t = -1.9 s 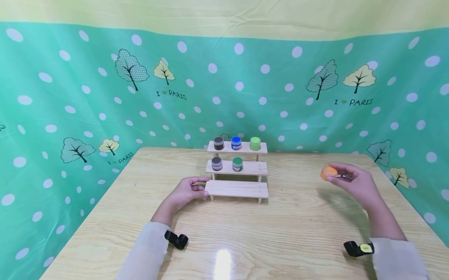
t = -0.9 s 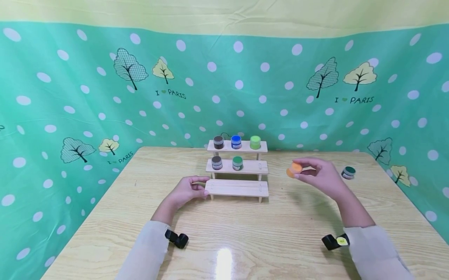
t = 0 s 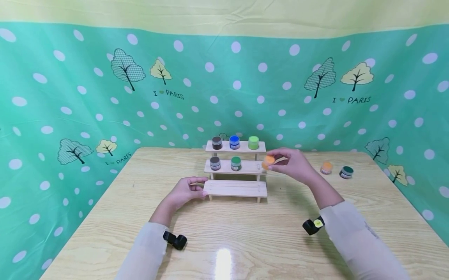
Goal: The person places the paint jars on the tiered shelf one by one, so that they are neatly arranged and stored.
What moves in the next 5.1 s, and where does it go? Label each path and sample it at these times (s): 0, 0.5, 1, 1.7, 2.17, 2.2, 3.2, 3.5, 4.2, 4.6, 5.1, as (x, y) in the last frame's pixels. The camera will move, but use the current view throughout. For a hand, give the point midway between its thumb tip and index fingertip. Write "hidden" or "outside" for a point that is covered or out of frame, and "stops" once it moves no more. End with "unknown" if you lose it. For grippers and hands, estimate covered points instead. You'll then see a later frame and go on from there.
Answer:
orange paint jar: (268, 163) (259, 164) stops
right hand: (266, 162) (256, 163) (254, 164) (258, 163) (270, 164) (271, 164) (301, 164) (314, 165) (336, 166) (341, 167) (345, 168)

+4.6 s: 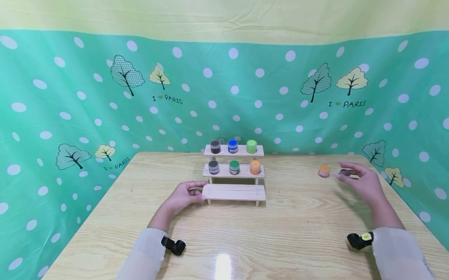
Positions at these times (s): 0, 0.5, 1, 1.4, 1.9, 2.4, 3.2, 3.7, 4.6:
dark green paint jar: (344, 175) (344, 175) (343, 175) (344, 175) (344, 176) (341, 172) (330, 170) (318, 173) (295, 182)
right hand: (338, 169) (342, 170) (344, 172) (343, 175) (343, 173) (340, 171) (330, 170) (317, 173) (293, 182)

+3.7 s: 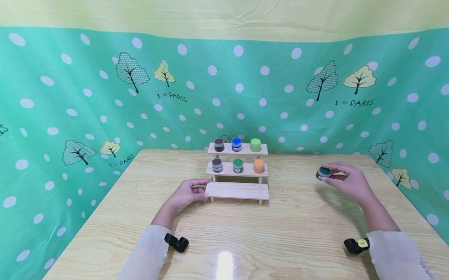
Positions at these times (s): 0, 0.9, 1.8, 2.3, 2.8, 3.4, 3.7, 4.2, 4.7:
dark green paint jar: (323, 173) (299, 182) (273, 190) (257, 192) (244, 188) (230, 188) stops
right hand: (322, 173) (297, 182) (271, 191) (254, 193) (239, 188) (225, 189) (222, 189) (224, 189) (233, 185)

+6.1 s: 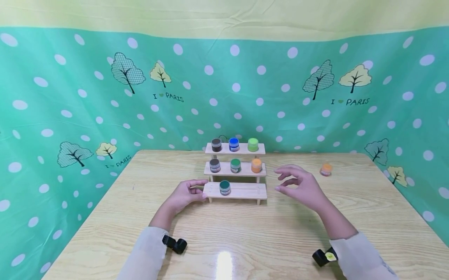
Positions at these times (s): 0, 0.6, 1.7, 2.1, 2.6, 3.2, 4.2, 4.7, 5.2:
orange paint jar: (326, 170) (326, 170) (326, 170) (326, 170) (326, 170) (326, 169) (326, 169) (321, 168) (313, 169)
right hand: (274, 181) (295, 175) (322, 171) (325, 170) (325, 168) (323, 168) (324, 168) (320, 168) (311, 169)

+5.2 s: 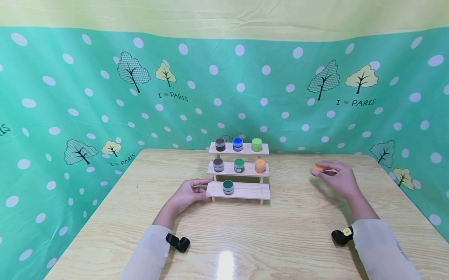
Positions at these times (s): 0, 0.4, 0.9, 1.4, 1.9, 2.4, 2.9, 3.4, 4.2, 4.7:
orange paint jar: (317, 170) (310, 172) (298, 177) (288, 181) (280, 184) (270, 186) (260, 185) (253, 187) stops
right hand: (315, 169) (308, 173) (297, 178) (286, 182) (277, 186) (269, 187) (256, 187) (249, 190) (247, 191) (255, 190)

